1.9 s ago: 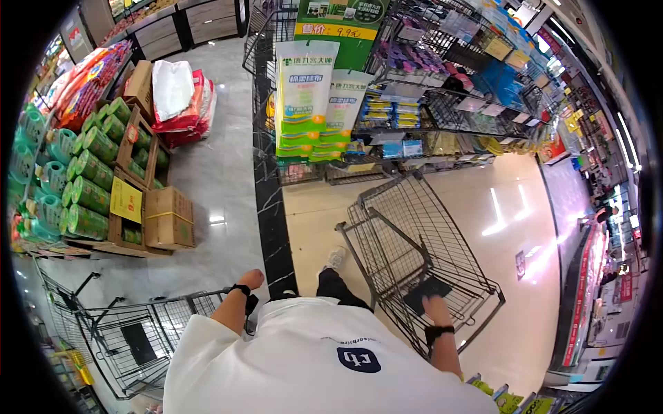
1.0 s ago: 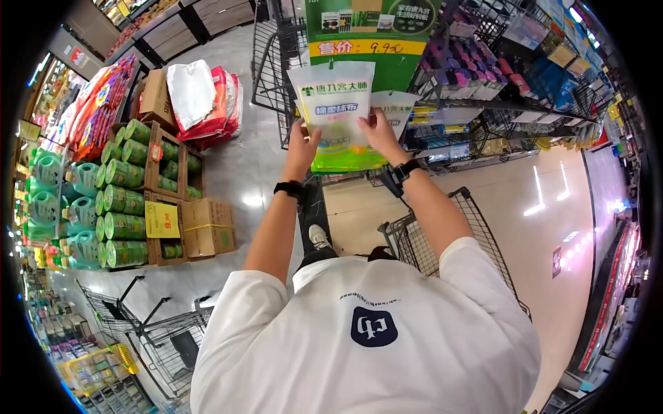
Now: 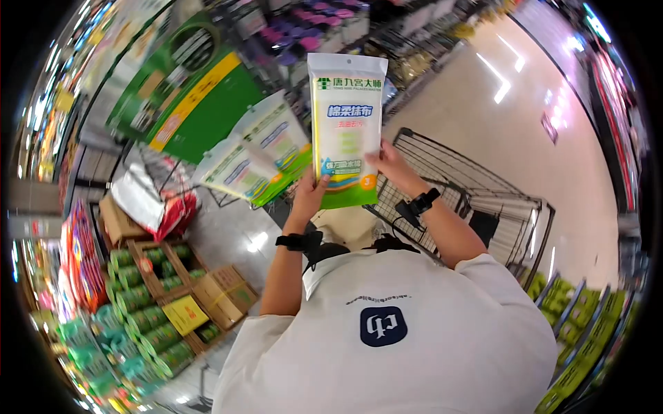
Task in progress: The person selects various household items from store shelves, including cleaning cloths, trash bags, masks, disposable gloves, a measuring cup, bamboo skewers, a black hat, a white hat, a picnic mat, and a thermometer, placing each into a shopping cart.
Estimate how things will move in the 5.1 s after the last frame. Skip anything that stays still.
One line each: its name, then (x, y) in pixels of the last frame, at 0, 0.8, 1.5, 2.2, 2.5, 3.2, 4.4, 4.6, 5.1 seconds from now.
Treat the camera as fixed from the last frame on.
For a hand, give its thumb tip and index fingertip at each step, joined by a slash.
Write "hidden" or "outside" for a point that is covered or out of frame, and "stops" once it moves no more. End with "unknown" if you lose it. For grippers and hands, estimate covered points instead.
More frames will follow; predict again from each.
black wire shopping cart: (461, 207) (461, 207) (461, 207) (464, 196) (457, 199) (472, 178) (488, 144) (500, 156) (500, 156)
white and green cleaning cloth pack: (346, 130) (442, 209) (431, 219) (472, 185) stops
left hand: (330, 175)/(327, 163) (449, 217)/(444, 216) (440, 219)/(435, 213) (378, 200)/(375, 199) (302, 276)/(297, 277) (346, 278)/(347, 280) (338, 208)/(338, 209) (322, 153)/(318, 150) (305, 54)/(286, 38)
right hand: (371, 149)/(369, 142) (466, 225)/(468, 222) (444, 231)/(447, 229) (414, 245)/(417, 237) (412, 237)/(415, 235) (454, 219)/(459, 205) (475, 177)/(480, 160) (443, 109)/(440, 98) (314, 44)/(300, 32)

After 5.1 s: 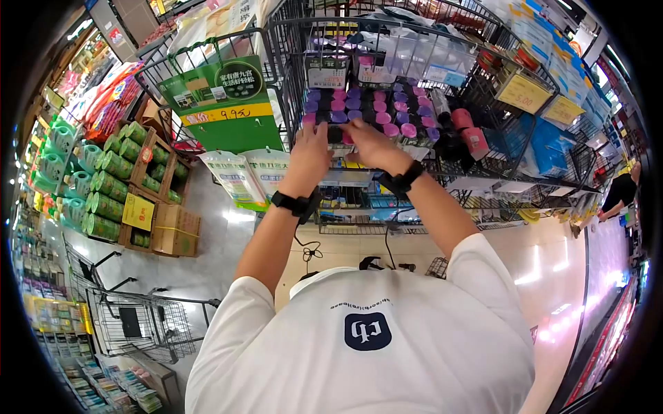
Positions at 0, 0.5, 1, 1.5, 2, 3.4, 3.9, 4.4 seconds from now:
three-roll trash bag pack: (335, 139) (342, 112) (353, 151) (352, 201) (417, 212) (449, 322) (452, 333) (461, 333)
left hand: (331, 149)/(326, 125) (329, 124)/(322, 97) (338, 158)/(343, 153) (337, 209)/(341, 198) (412, 235)/(409, 214) (455, 317)/(451, 314) (451, 327)/(456, 324) (468, 311)/(465, 309)
right hand: (350, 146)/(348, 126) (362, 124)/(357, 100) (378, 145)/(366, 143) (372, 201)/(367, 192) (441, 233)/(449, 219) (446, 328)/(443, 326) (447, 334)/(443, 335) (442, 347)/(440, 345)

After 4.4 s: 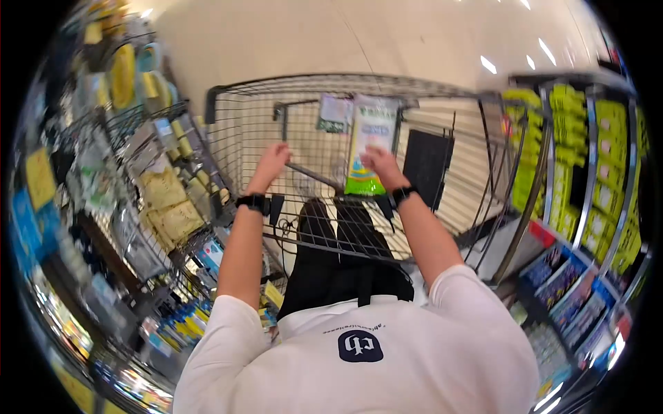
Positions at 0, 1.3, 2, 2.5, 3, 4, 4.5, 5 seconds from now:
three-roll trash bag pack: (217, 396) (217, 396) outside outside outside (173, 408) (212, 260) (313, 154)
left hand: (287, 149)/(286, 144) outside outside outside outside outside/(165, 402) (185, 280)/(189, 250) (307, 157)/(308, 156)
right hand: (368, 152)/(365, 146) outside outside outside outside outside (250, 287)/(237, 261) (331, 151)/(330, 149)

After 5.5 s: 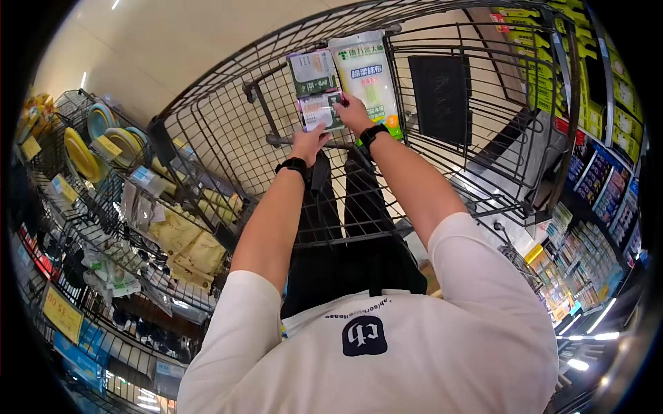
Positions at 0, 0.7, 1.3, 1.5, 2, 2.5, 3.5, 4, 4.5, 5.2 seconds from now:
black wire shopping cart: (363, 124) (363, 124) (324, 168) (291, 216) (396, 144) stops
three-roll trash bag pack: (288, 409) (288, 409) (288, 409) (288, 409) (288, 409) (288, 411) outside outside (311, 413) (404, 206)
left hand: (322, 123)/(322, 129) (239, 207)/(246, 189) (334, 352)/(336, 345) (349, 355)/(348, 350) outside outside outside outside outside/(301, 413) (397, 215)/(366, 205)
right hand: (332, 106)/(333, 99) (352, 171)/(350, 169) (357, 231)/(351, 219) (321, 282)/(303, 269) outside outside outside outside outside (428, 197)/(418, 186)

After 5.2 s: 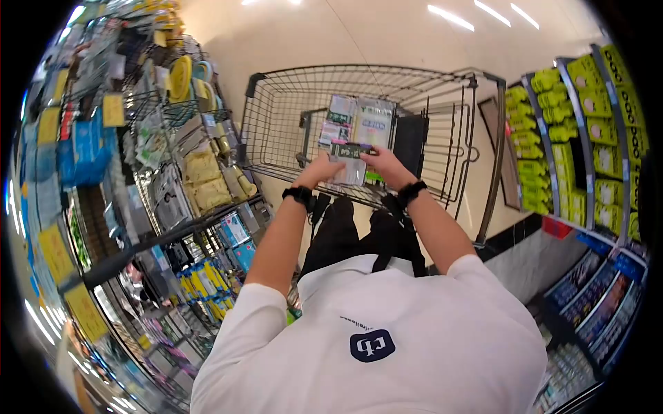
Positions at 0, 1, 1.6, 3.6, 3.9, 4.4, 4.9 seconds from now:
black wire shopping cart: (368, 140) (368, 140) (343, 121) (275, 41) (318, 27) stops
three-roll trash bag pack: (349, 164) (295, 60) stops
blue mask pack: (114, 225) (114, 225) (114, 225) (114, 225) (114, 225) (102, 231) (105, 200)
left hand: (342, 165)/(329, 160) (298, 149)/(297, 145) (280, 185)/(272, 177) (128, 245)/(131, 241) (103, 246)/(105, 246) (108, 233)/(114, 233) (103, 230)/(108, 229)
right hand: (361, 153)/(359, 151) (336, 160)/(338, 158) (358, 200)/(341, 189) (189, 88)/(189, 84) (86, 210)/(89, 208) (96, 225)/(97, 219) (100, 186)/(111, 181)

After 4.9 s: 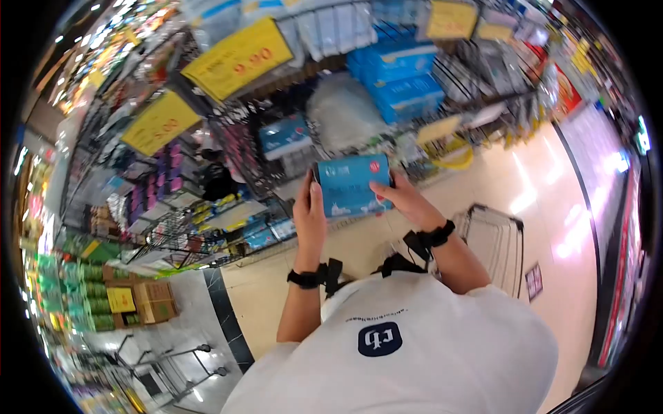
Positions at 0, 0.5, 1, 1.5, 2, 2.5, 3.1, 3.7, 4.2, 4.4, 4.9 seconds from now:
black wire shopping cart: (487, 248) (487, 248) (487, 248) (487, 248) (487, 248) (521, 285) (489, 271) (515, 236) (520, 224) (515, 222) (515, 207)
blue mask pack: (354, 185) (480, 236) (495, 278) (492, 257) (498, 249) stops
left hand: (314, 180)/(311, 167) (470, 219)/(465, 202) (496, 263)/(495, 256) (489, 250)/(491, 246) (484, 246)/(481, 247) (382, 243)/(379, 242) (322, 255)/(318, 257) (333, 281)/(329, 283) (368, 282)/(368, 286) (369, 264)/(370, 268) (376, 189)/(374, 187)
right hand: (374, 182)/(372, 174) (492, 244)/(480, 240) (494, 287)/(484, 286) (483, 262)/(482, 267) (470, 269)/(467, 268) (441, 299)/(444, 291) (466, 290)/(468, 285) (487, 216)/(489, 223) (494, 207)/(495, 216) (488, 201)/(488, 210) (480, 165)/(481, 161)

